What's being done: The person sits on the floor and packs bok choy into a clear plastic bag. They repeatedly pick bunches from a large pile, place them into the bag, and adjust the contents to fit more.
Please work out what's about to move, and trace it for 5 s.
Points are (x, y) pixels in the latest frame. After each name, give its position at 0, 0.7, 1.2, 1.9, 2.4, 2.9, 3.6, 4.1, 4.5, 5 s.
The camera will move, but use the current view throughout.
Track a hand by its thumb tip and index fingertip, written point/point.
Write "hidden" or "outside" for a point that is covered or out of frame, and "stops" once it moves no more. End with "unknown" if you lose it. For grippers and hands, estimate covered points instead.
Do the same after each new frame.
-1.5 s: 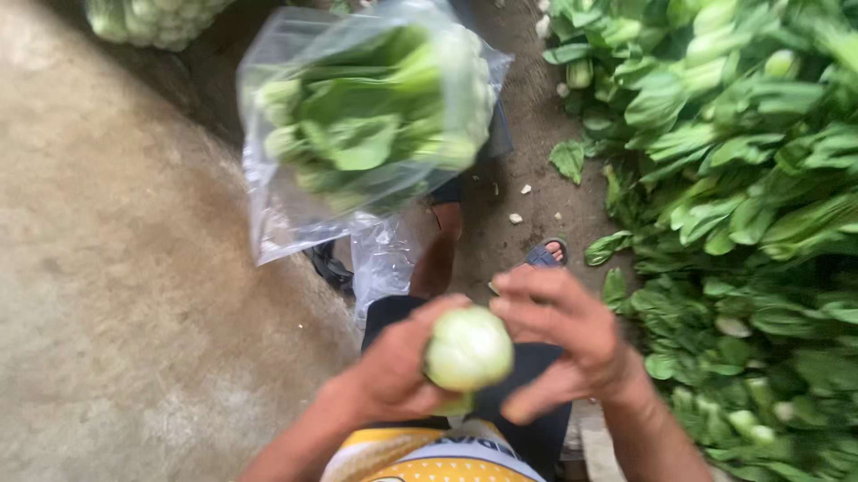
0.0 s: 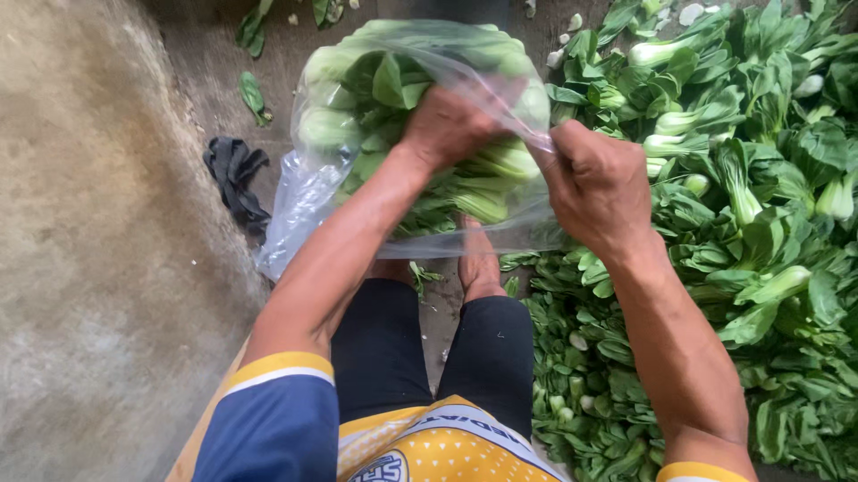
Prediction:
clear plastic bag of bok choy: (418, 134) (418, 115) (400, 99) (418, 118) (402, 78) (422, 92) (415, 129) (417, 92) (400, 181) (398, 294)
left hand: (526, 106)/(530, 66) (239, 110)/(241, 97) (248, 115)/(207, 73) (313, 17)/(329, 14) (323, 167)/(268, 95) (444, 236)/(453, 194) (462, 298)/(456, 298) (384, 211)/(406, 212) (383, 251)/(386, 274) (402, 338)/(376, 334)
right hand: (528, 145)/(553, 167) (582, 64)/(582, 68) (533, 99)/(546, 72) (493, 68)/(489, 28) (512, 171)/(484, 145) (478, 238)/(467, 205) (452, 172)/(437, 106) unknown

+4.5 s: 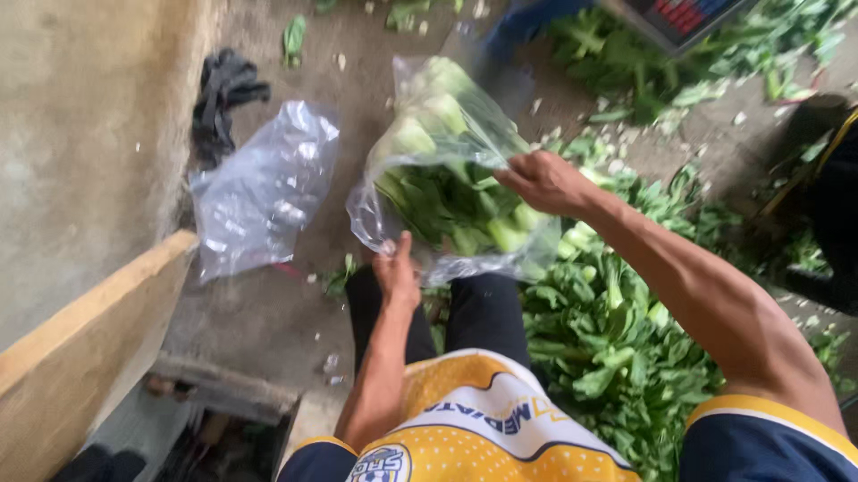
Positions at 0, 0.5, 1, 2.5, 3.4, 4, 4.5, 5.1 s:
clear plastic bag of bok choy: (453, 181) (386, 268) (370, 277) (369, 283) (357, 284) (374, 279) stops
left hand: (408, 225)/(401, 244) (374, 305)/(350, 295) (385, 309)/(375, 300) (302, 318)/(341, 322) (277, 363)/(267, 362) (346, 327)/(342, 327) (343, 320)/(345, 316) (344, 325)/(347, 320)
right hand: (495, 172)/(515, 187) (430, 322)/(423, 337) (352, 356)/(348, 366) (381, 354)/(388, 334) (380, 365)/(367, 372) (350, 334)/(347, 315) (330, 333)/(338, 319) (354, 334)/(362, 331)

